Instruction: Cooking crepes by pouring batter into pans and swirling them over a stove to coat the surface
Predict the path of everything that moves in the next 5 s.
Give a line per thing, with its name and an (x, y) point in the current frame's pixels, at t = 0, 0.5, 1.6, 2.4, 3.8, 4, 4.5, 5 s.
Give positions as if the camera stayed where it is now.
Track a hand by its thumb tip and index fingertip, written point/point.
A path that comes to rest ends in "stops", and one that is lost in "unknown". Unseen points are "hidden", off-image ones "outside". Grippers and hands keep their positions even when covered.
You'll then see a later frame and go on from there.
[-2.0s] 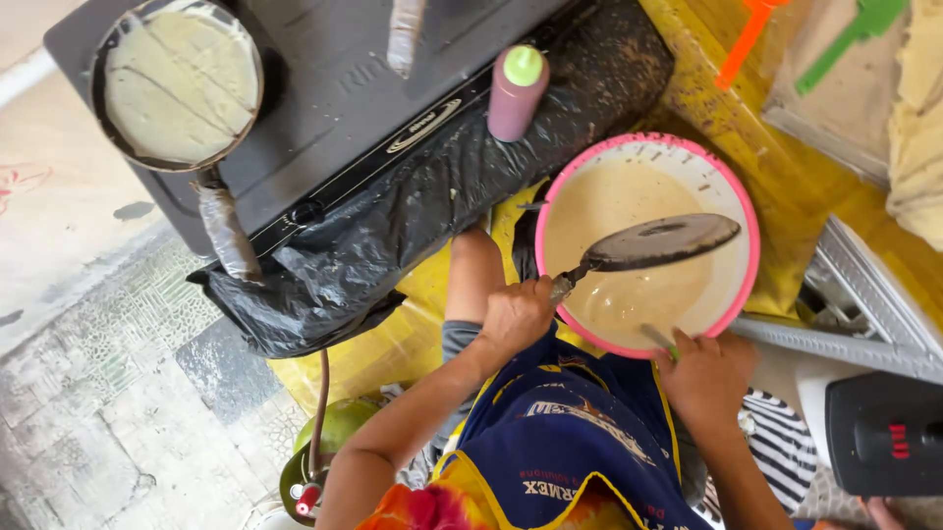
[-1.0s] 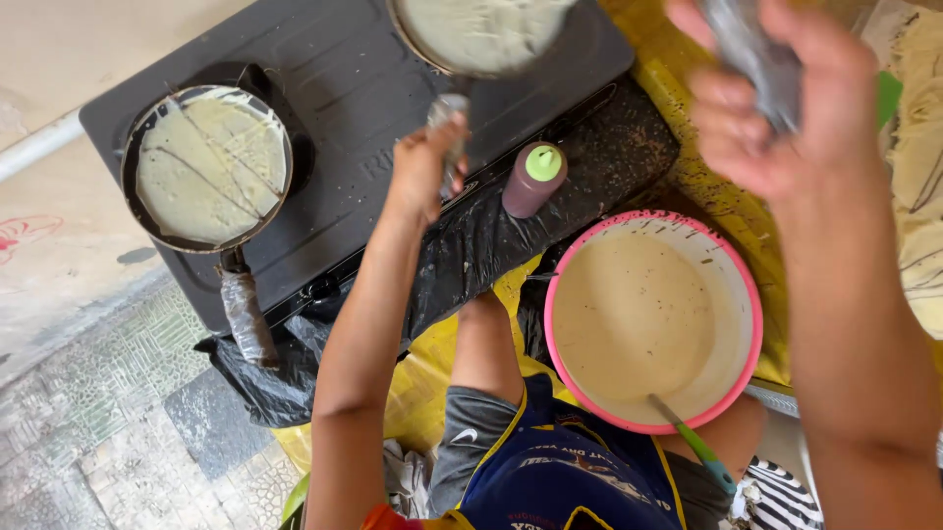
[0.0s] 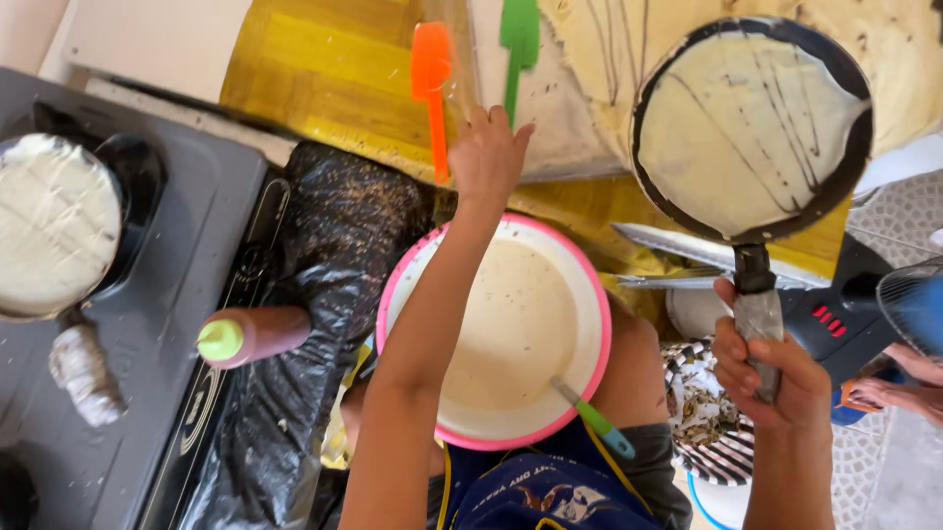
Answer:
small black crepe pan with wrapped handle: (751, 130) (799, 54) (155, 345) (447, 384) (258, 417) (361, 373) (424, 363) (444, 368)
ladle with green handle: (592, 417) (592, 417) (592, 417) (592, 417) (592, 417) (592, 417) (570, 419) (603, 345)
squeeze bottle with green cap: (253, 334) (253, 334) hidden (506, 416) hidden (259, 333) stops
green plastic spatula: (517, 47) (388, 45) (330, 179) hidden hidden hidden hidden hidden
left hand: (529, 131)/(490, 131) (409, 109)/(369, 119) (372, 492)/(355, 460) (442, 505)/(445, 519) outside outside (439, 507)/(424, 523) (428, 491)/(407, 516)
right hand: (756, 345)/(718, 289) (757, 229)/(753, 185) (365, 427)/(360, 470) (494, 470)/(494, 398) (368, 411)/(371, 415) (534, 376)/(534, 383) (565, 442)/(587, 406) (679, 397)/(674, 381)

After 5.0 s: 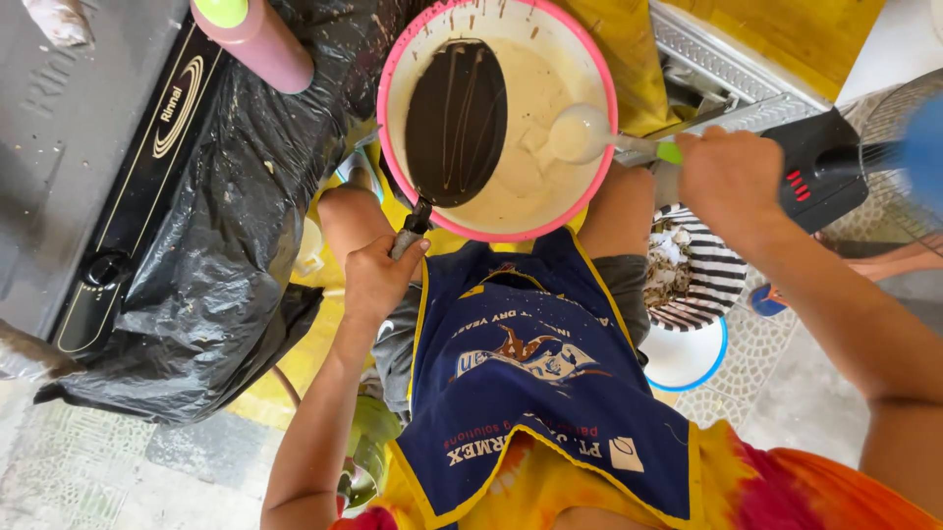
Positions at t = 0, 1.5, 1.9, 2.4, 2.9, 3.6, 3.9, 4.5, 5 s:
small black crepe pan with wrapped handle: (455, 124) (494, 77) (525, 141) (541, 119) (552, 112) (497, 106) (504, 107) (496, 108) (486, 112)
ladle with green handle: (611, 141) (539, 122) (553, 139) (612, 83) (569, 87) (585, 95) (592, 81) (597, 83) (568, 187)
left hand: (425, 243)/(399, 267) (461, 189)/(469, 218) (480, 224)/(465, 242) (506, 253)/(498, 262) (507, 257)/(498, 264) (456, 235)/(441, 247) (459, 235)/(445, 248) (455, 232)/(439, 247) (393, 214)/(387, 218)
right hand: (688, 163)/(684, 153) (635, 183)/(621, 154) (625, 195)/(628, 164) (694, 175)/(692, 137) (660, 167)/(657, 134) (638, 170)/(654, 143) (644, 164)/(654, 139) (640, 166)/(653, 143) (598, 210)/(604, 222)

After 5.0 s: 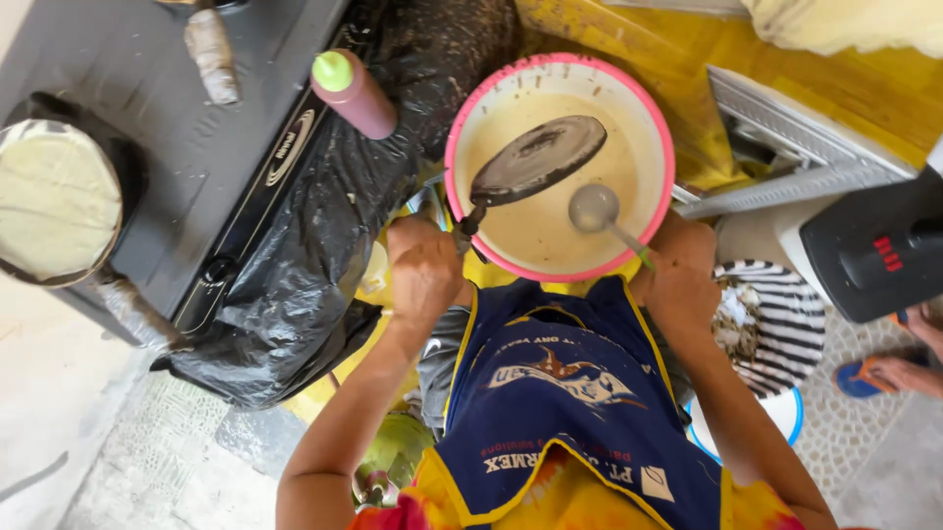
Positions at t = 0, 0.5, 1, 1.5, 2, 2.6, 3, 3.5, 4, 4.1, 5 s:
small black crepe pan with wrapped handle: (539, 159) (508, 148) (435, 167) (23, 220) (73, 206) (73, 202) (147, 307) stops
small black crepe pan with wrapped handle: (53, 200) (53, 200) (78, 211) (183, 34) outside outside (387, 38) (176, 295) (490, 190) (517, 190) (255, 237)
ladle with green handle: (619, 231) (612, 263) (630, 265) stops
squeeze bottle with green cap: (354, 94) (354, 94) (354, 94) (354, 94) (354, 94) (354, 94) (356, 92) (359, 90) (526, 212) (537, 183) (388, 93)
left hand: (446, 242)/(441, 246) (483, 258)/(470, 267) (426, 323)/(428, 329) (122, 286)/(152, 295) (113, 294)/(154, 293) (91, 302)/(153, 285) (316, 286)/(286, 271) (318, 369)/(324, 384) (480, 306)/(473, 331) (501, 303)/(492, 321) (370, 355)/(372, 363)
right hand: (644, 256)/(651, 268) (610, 282)/(614, 255) (66, 319)/(98, 319) (285, 169)/(246, 165) (735, 111)/(730, 99) (834, 22)/outside (534, 134)/(507, 185) (340, 137)/(382, 56) (513, 244)/(524, 180) (535, 219)/(545, 155) (374, 122)/(395, 46)

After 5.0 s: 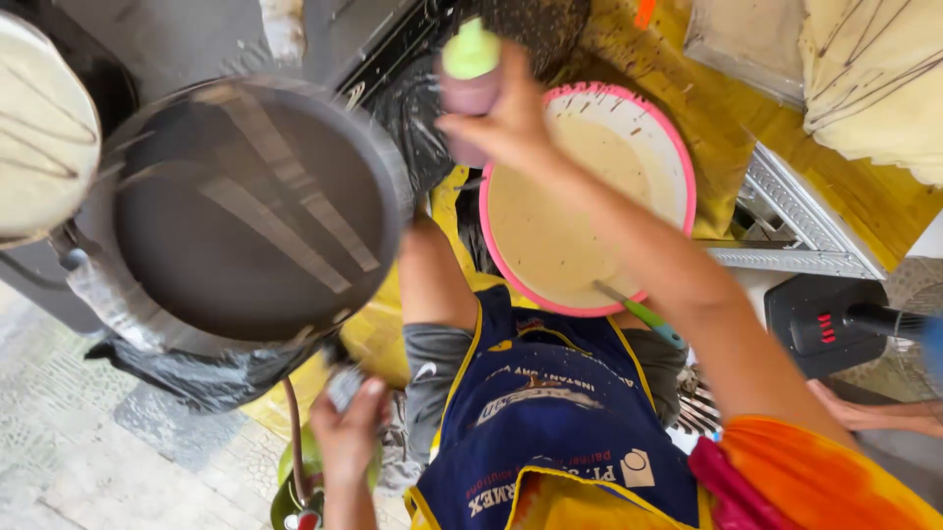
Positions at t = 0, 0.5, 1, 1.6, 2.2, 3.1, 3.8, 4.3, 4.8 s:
small black crepe pan with wrapped handle: (250, 215) (486, 201) (562, 198) (584, 173) (555, 144) (635, 212) (655, 206) (579, 198) (609, 220)
ladle with green handle: (641, 314) (609, 290) (684, 250) (658, 212) (669, 191) (723, 209) (689, 220) (699, 218) (630, 285)
squeeze bottle with green cap: (470, 94) (399, 83) stops
left hand: (380, 379)/(381, 387) (470, 366)/(453, 375) (504, 299)/(481, 316) (522, 249)/(511, 272) (531, 277)/(537, 293) (559, 307)/(542, 313) (572, 312)/(560, 321) (516, 291)/(486, 288) (509, 281)/(497, 283)
right hand: (443, 122)/(488, 43) (614, 297)/(619, 287) (745, 286)/(745, 278) (752, 290)/(736, 256) (774, 284)/(754, 246) (759, 303)/(773, 271) (760, 311)/(762, 284) (732, 291)/(740, 267) (650, 313)/(643, 297)

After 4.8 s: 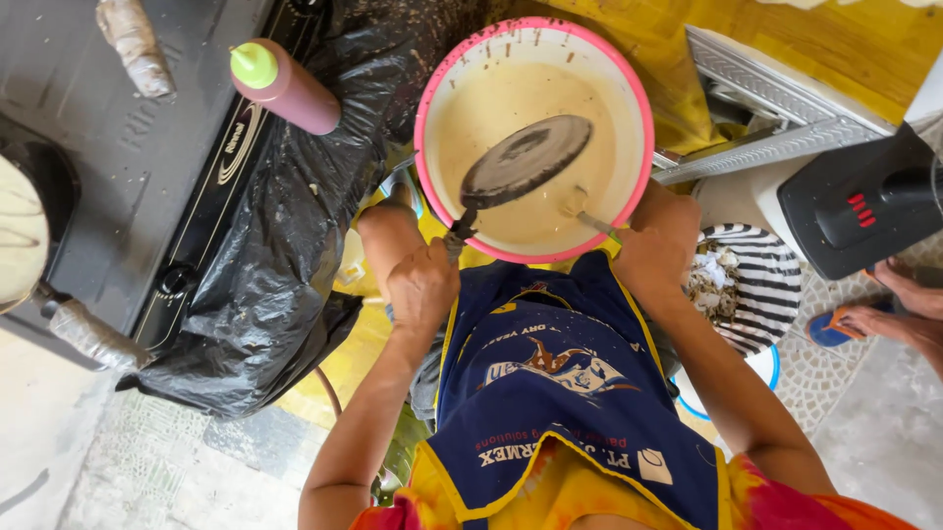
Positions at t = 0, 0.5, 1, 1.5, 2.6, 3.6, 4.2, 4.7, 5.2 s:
small black crepe pan with wrapped handle: (133, 41) (133, 41) outside outside outside (185, 247) (567, 190) (544, 174) (296, 168)
small black crepe pan with wrapped handle: (528, 160) (488, 126) (387, 17) outside hidden (134, 81) stops
ladle with green handle: (594, 221) (627, 244) stops
squeeze bottle with green cap: (286, 87) (286, 87) (286, 87) (286, 87) (286, 87) (345, 57) (618, 181) (643, 179) (416, 75)
left hand: (446, 246)/(435, 251) (470, 240)/(449, 248) (398, 198)/(402, 221) (139, 3)/(179, 37) (446, 255)/(448, 285) (318, 360)/(326, 368) (525, 287)/(512, 301) (510, 282)/(503, 302) (378, 311)/(381, 321)
right hand: (618, 244)/(613, 230) (449, 238)/(430, 212) outside (586, 39)/(526, 22) (816, 4)/outside (323, 88)/(346, 34) (622, 223)/(638, 160) (627, 222)/(653, 171) (404, 111)/(420, 25)

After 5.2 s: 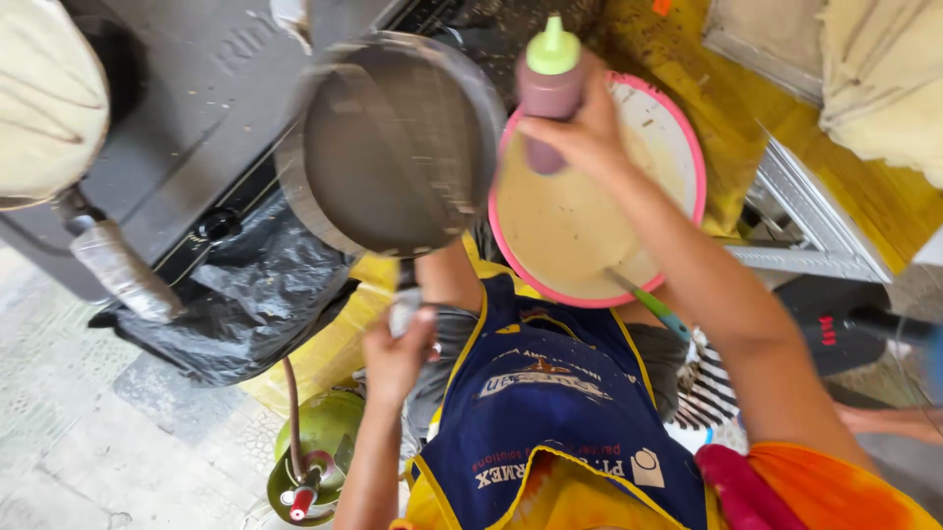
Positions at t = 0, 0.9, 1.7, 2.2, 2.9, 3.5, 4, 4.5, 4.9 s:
small black crepe pan with wrapped handle: (392, 144) (549, 197) (587, 166) (559, 154) (614, 221) (645, 193) (665, 200) (606, 183) (632, 205)
ladle with green handle: (648, 303) (654, 255) (664, 206) (675, 161) (670, 210) (711, 210) (706, 195) (683, 243) (625, 275)
squeeze bottle with green cap: (550, 97) (409, 74) stops
left hand: (429, 314)/(426, 325) (506, 299)/(484, 319) (528, 230)/(511, 257) (518, 264)/(529, 285) (568, 253)/(543, 274) (576, 310)/(561, 316) (583, 319)/(567, 322) (519, 269)/(490, 261) (513, 273)/(506, 274)
right hand: (523, 126)/(571, 52) (700, 283)/(700, 282) (752, 293)/(751, 262) (769, 254)/(759, 218) (729, 293)/(738, 264) (792, 308)/(795, 274) (798, 297)/(788, 262) (721, 301)/(722, 279) (649, 314)/(652, 295)

